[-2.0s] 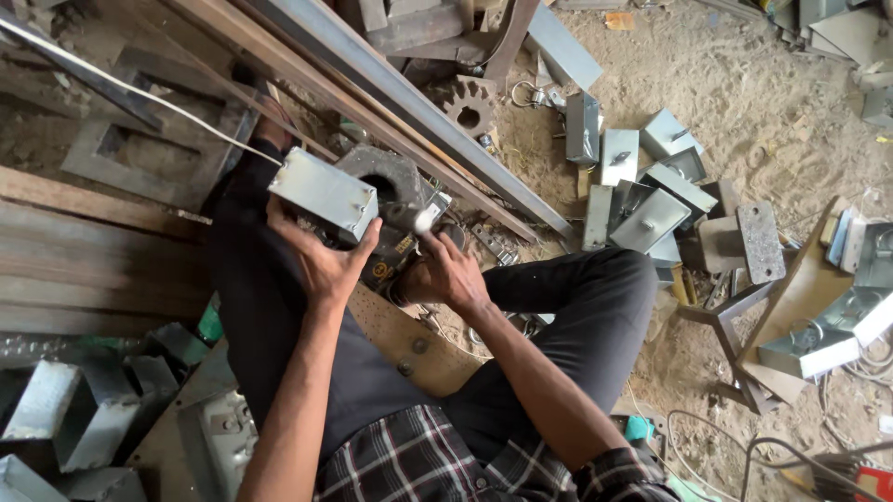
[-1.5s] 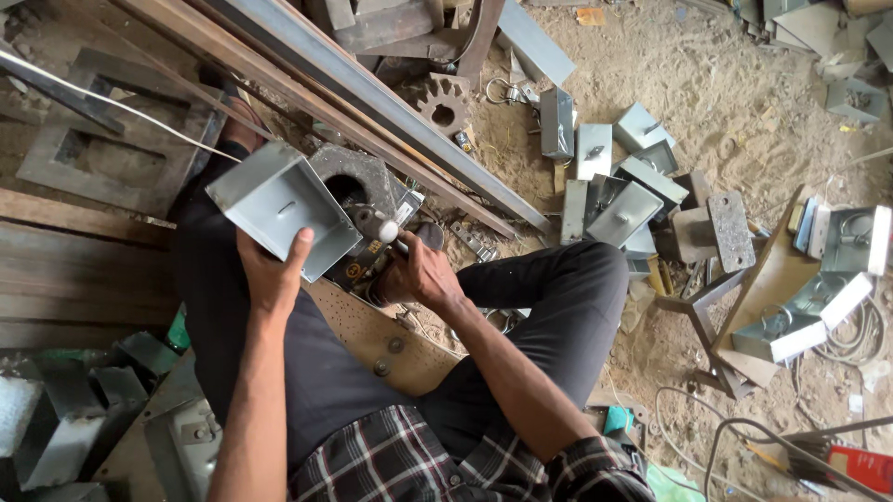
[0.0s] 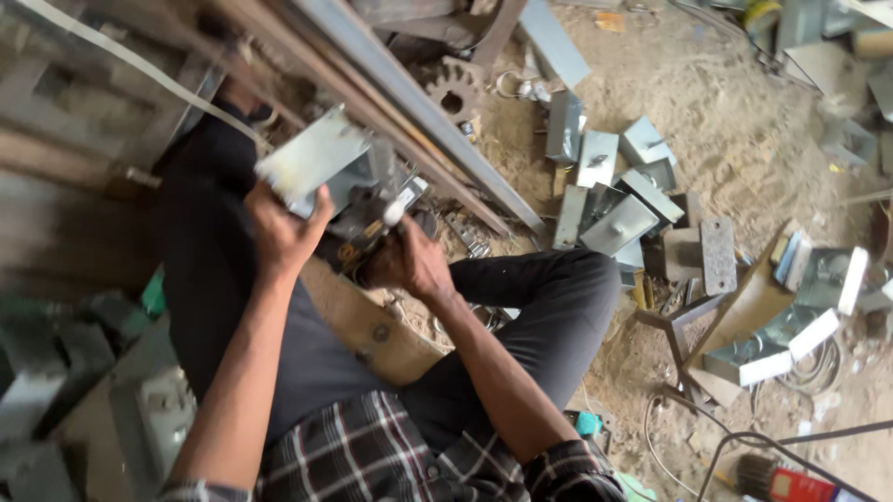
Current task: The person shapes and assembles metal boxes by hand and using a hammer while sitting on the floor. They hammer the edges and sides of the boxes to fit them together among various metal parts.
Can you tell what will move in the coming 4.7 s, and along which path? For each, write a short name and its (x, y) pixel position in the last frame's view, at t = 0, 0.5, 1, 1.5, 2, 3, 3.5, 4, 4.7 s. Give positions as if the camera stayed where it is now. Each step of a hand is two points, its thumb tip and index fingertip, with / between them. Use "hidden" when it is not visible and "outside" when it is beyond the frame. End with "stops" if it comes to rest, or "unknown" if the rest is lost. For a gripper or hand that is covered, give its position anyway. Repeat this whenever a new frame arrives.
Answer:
galvanized metal box: (315, 160) (328, 164) (321, 172) (310, 163) (319, 170) (321, 167) (336, 165) (342, 177) (336, 178)
steel hammer: (389, 220) (424, 172) (365, 192) (359, 184) (351, 199) (395, 187) (441, 184) (461, 187) (479, 173)
left hand: (325, 192)/(305, 176) (313, 206)/(276, 167) (310, 206)/(267, 165) (312, 194)/(253, 174) (306, 202)/(263, 165) (312, 187)/(264, 167) (333, 193)/(302, 141) (310, 184)/(303, 154) (314, 169)/(313, 160)
right hand: (391, 241)/(399, 213) (414, 214)/(431, 189) (392, 241)/(384, 204) (384, 245)/(382, 201) (377, 262)/(376, 221) (403, 225)/(408, 196) (442, 223)/(463, 186) (456, 225)/(464, 214) (465, 226)/(483, 208)

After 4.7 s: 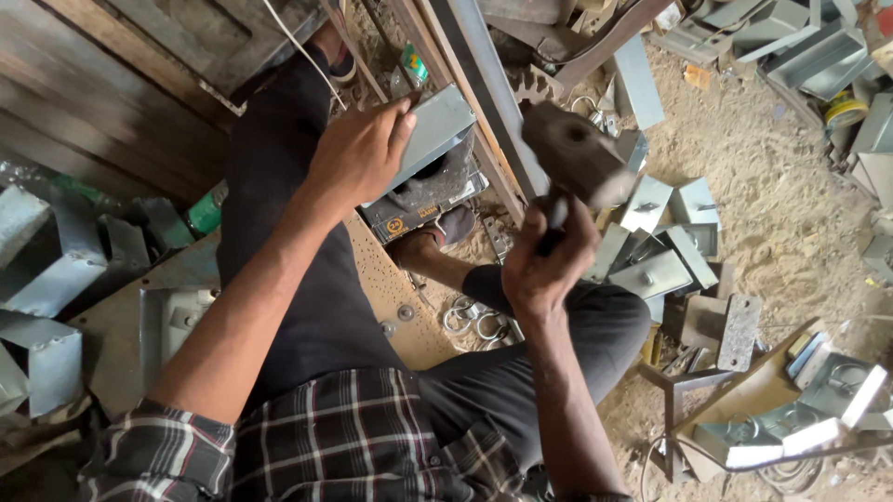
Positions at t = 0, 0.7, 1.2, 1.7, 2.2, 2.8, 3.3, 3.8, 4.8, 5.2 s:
galvanized metal box: (421, 137) (422, 143) (414, 143) (417, 140) (440, 155) (431, 130) (411, 130) (431, 126) stops
steel hammer: (572, 167) (589, 206) (524, 224) (473, 195) (459, 187) stops
left hand: (407, 121)/(405, 114) (408, 121)/(417, 126) (402, 123)/(422, 118) (413, 126)/(431, 110) (437, 178)/(424, 118) (416, 163)/(400, 99) (384, 136)/(361, 101) (401, 148)/(384, 93) (420, 167)/(411, 117) (420, 168)/(412, 115)
right hand: (539, 215)/(566, 201) (539, 245)/(584, 246) (509, 241)/(516, 220) (476, 234)/(484, 215) (456, 227)/(460, 208) (460, 227)/(467, 207) stops

